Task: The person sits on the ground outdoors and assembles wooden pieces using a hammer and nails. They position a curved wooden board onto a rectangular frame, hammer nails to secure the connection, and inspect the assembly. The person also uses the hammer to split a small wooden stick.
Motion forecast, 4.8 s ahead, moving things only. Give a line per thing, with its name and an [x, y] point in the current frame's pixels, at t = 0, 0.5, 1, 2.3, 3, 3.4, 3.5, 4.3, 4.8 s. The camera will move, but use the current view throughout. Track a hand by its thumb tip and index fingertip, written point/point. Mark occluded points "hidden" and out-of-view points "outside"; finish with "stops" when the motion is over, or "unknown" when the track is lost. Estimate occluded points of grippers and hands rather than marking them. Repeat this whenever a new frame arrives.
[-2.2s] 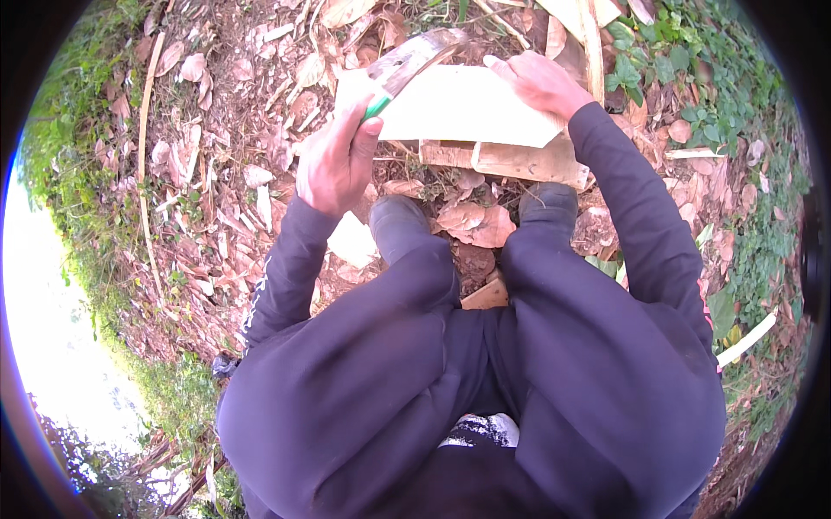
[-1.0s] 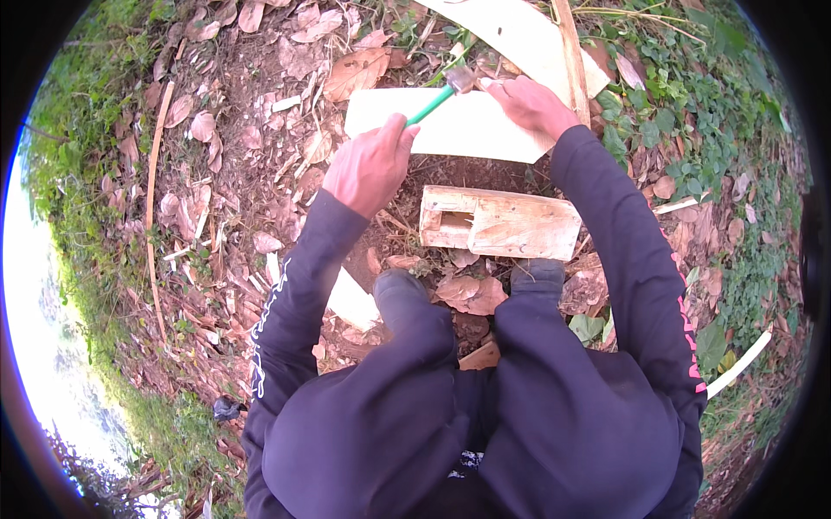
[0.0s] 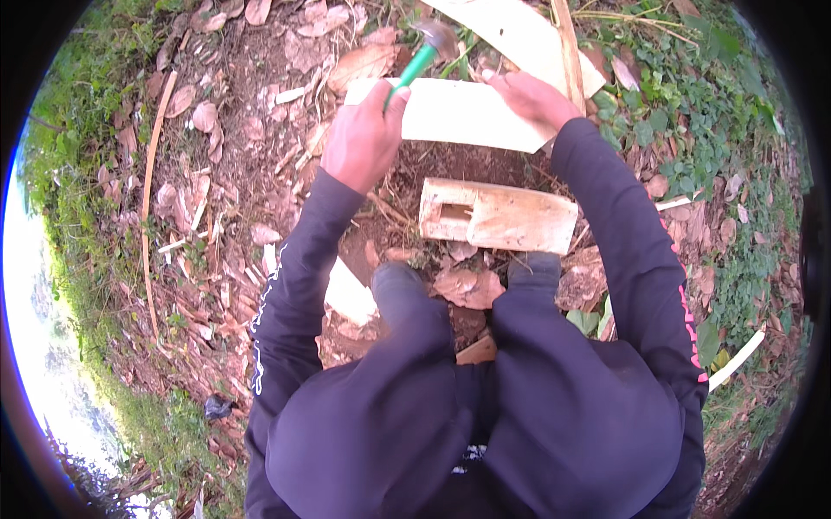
claw hammer with green and black handle: [408, 75] [345, 161] [340, 159] [362, 144] [355, 123] [390, 92] [393, 93] [400, 99] [382, 89]
pale wooden board with cut corners: [447, 112] [407, 129] [400, 132] [430, 111] [423, 103] stops
left hand: [402, 100]/[389, 110] [342, 174]/[355, 157] [352, 169]/[362, 155] [368, 165]/[359, 138] [358, 146]/[349, 125] [383, 122]/[376, 95] [383, 124]/[376, 100] [387, 130]/[377, 109] [369, 116]/[361, 89]
right hand: [484, 83]/[507, 103] [452, 129]/[473, 128] [447, 123]/[472, 132] [474, 78]/[481, 70] [460, 140]/[454, 85] stops

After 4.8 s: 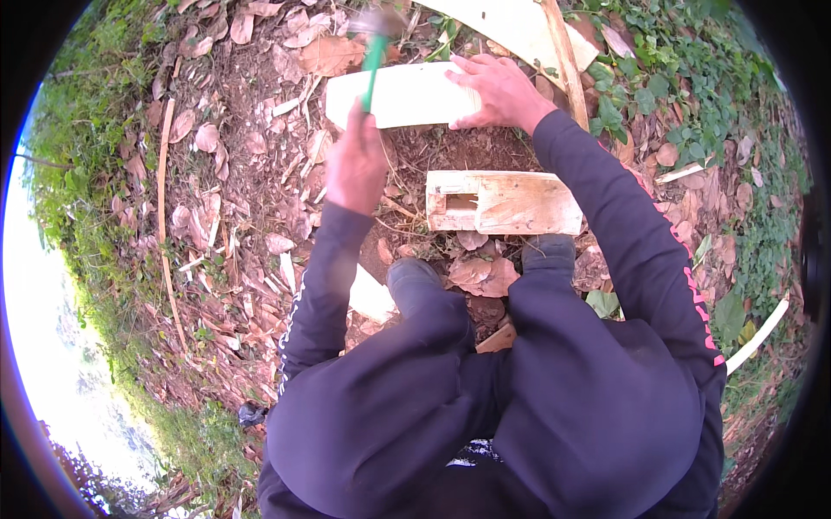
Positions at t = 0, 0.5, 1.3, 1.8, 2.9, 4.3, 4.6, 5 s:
claw hammer with green and black handle: [369, 88] [356, 55] [341, 105] [297, 214] [304, 244] stops
pale wooden board with cut corners: [418, 95] [417, 88] [417, 94] [397, 124] [406, 168] [414, 158] [419, 166] [417, 164]
left hand: [360, 117]/[349, 91] [370, 98]/[360, 81] [343, 131]/[339, 121] [308, 224]/[294, 220] [409, 172]/[398, 177] [275, 164]/[264, 154] [441, 172]/[438, 158] [385, 153]/[380, 149]
right hand: [459, 124]/[452, 72] [458, 120]/[452, 65] [462, 113]/[460, 61] [457, 128]/[448, 93] [474, 171]/[456, 142] [477, 166]/[471, 136] stops

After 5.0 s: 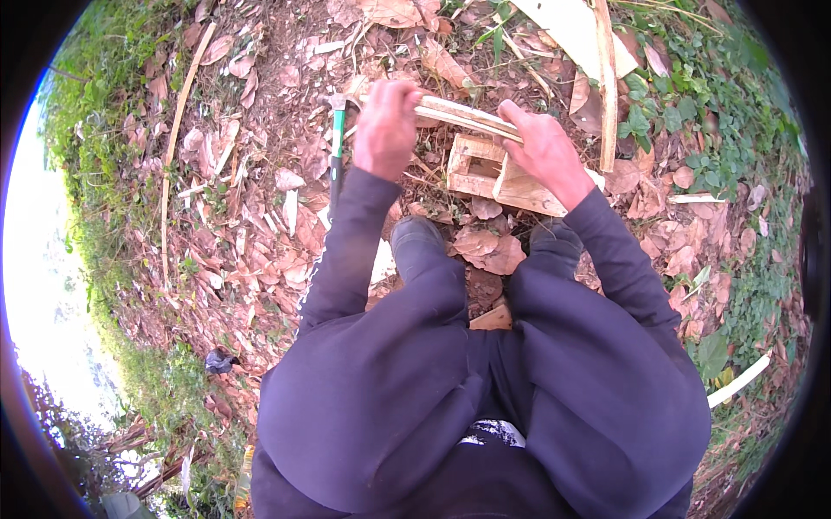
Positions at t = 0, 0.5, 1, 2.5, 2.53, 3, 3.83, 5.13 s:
pale wooden board with cut corners: [452, 118] [438, 123] [450, 125] [474, 188] [477, 191] [516, 217] [524, 224] [584, 281]
long pointed wooden stake: [605, 39] [605, 39] [605, 39] [613, 22] [617, 22] [592, 15] outside hidden
left hand: [426, 97]/[423, 92] [392, 96]/[384, 85] [337, 102]/[309, 76] [340, 156]/[353, 115] [341, 160]/[355, 116] [383, 174]/[401, 120] [315, 180]/[340, 110] [195, 254]/[220, 103]
right hand: [508, 140]/[505, 111] [507, 149]/[489, 114] [507, 150]/[501, 121] [619, 120]/[611, 88] [624, 115]/[611, 83] [601, 103]/[575, 46] [656, 52]/outside outside

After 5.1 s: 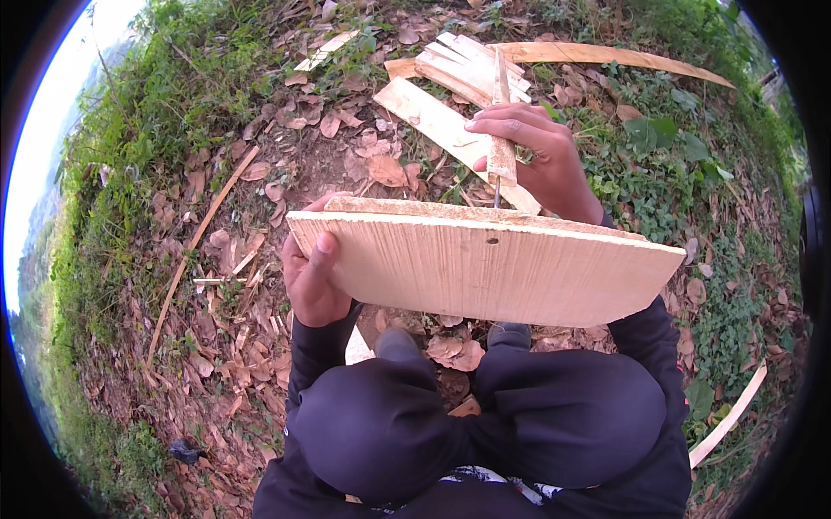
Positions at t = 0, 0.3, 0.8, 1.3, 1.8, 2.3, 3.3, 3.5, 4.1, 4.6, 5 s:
pale wooden board with cut corners: [483, 270] [486, 271] [494, 289] [510, 296] [515, 229] [506, 32] hidden hidden hidden hidden hidden
long pointed wooden stake: [501, 101] [506, 100] [519, 120] [540, 125] [536, 89] [547, 18] outside outside outside outside outside
left hand: [325, 236]/[335, 193] [329, 237]/[339, 197] [335, 238]/[348, 199] [358, 233]/[374, 187] [351, 171]/[369, 138] [306, 52]/[376, 65] unknown
right hand: [490, 155]/[476, 129] [493, 156]/[479, 126] [483, 178]/[510, 151] [504, 170]/[538, 159] [503, 128]/[532, 117] [528, 39]/[567, 47] unknown

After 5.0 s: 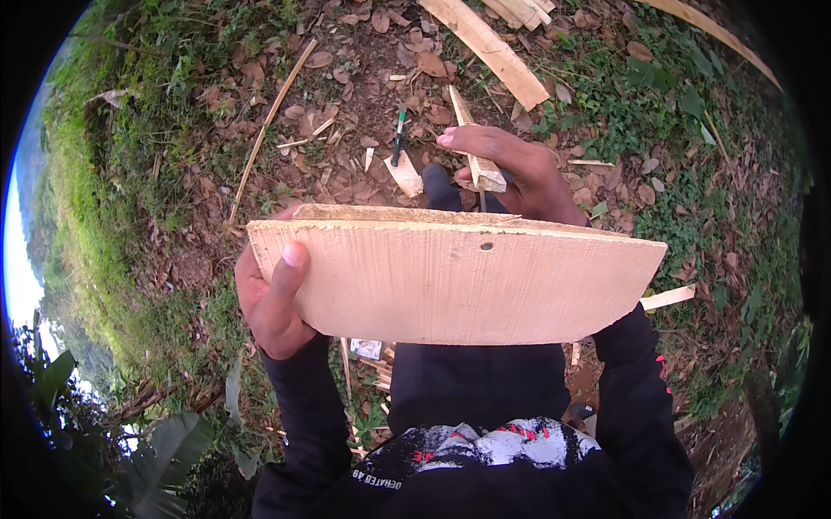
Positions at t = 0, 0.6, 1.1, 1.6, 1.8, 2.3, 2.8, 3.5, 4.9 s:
claw hammer with green and black handle: [397, 136] [397, 136] [397, 136] [397, 136] [397, 136] [397, 136] [406, 134] [290, 265] [248, 332]
pale wooden board with cut corners: [457, 283] [463, 282] [454, 265] [450, 242] [410, 204] [726, 88] [591, 127] [397, 209] [389, 223]
long pointed wooden stake: [467, 130] [430, 92] stops
left hand: [291, 250]/[299, 206] [298, 238]/[313, 203] [296, 218]/[314, 189] [294, 183]/[313, 160] [230, 150]/[305, 106] [384, 145]/[383, 149] [405, 143]/[401, 139] [295, 290]/[307, 289] [280, 324]/[251, 314]
right hand: [473, 172]/[449, 143] [506, 158]/[493, 111] [550, 244]/[600, 195] [549, 219]/[603, 215] [595, 174]/[625, 197] [618, 72]/[633, 87] [613, 43]/[640, 58] [501, 165]/[545, 195] [467, 172]/[525, 205]

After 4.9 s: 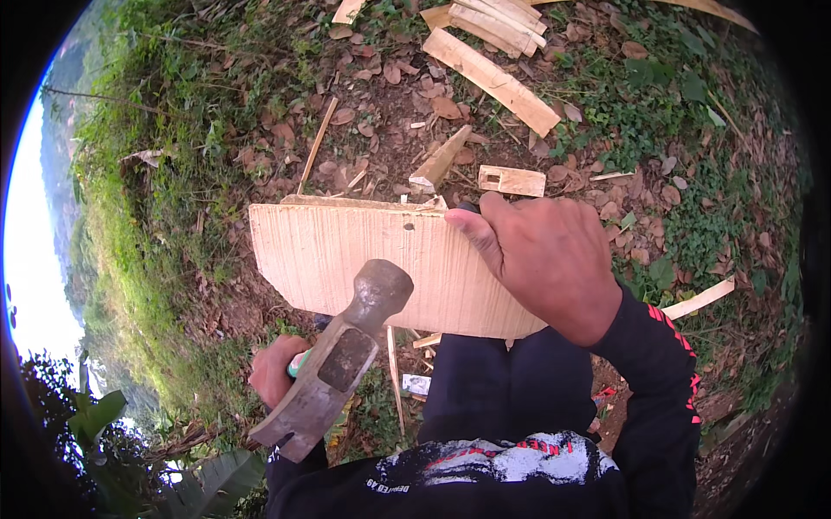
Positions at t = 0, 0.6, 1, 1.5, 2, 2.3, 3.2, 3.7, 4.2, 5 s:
claw hammer with green and black handle: [303, 363] [307, 366] [319, 339] [281, 344] [290, 296] [280, 297] [261, 316] [260, 233] [262, 208] [259, 187]
pale wooden board with cut corners: [405, 269] [399, 260] [395, 253] [386, 239] [380, 223] [373, 207] [352, 203] [350, 165] [350, 154] [344, 139]
left hand: [330, 355]/[305, 349] [333, 346]/[313, 337] [330, 330]/[314, 323] [311, 329]/[308, 331] [299, 311]/[297, 312] [296, 298]/[300, 307] [292, 296]/[292, 301] [278, 269]/[274, 283] [266, 244]/[266, 255] [263, 228]/[263, 244]
right hand: [456, 223]/[514, 239] [454, 213]/[507, 221] [447, 196]/[499, 209] [436, 184]/[484, 192] [432, 160]/[469, 168] [419, 139]/[484, 170] [392, 123]/[445, 147] [394, 83]/[460, 123] [407, 57]/[449, 102] [404, 40]/[442, 84]

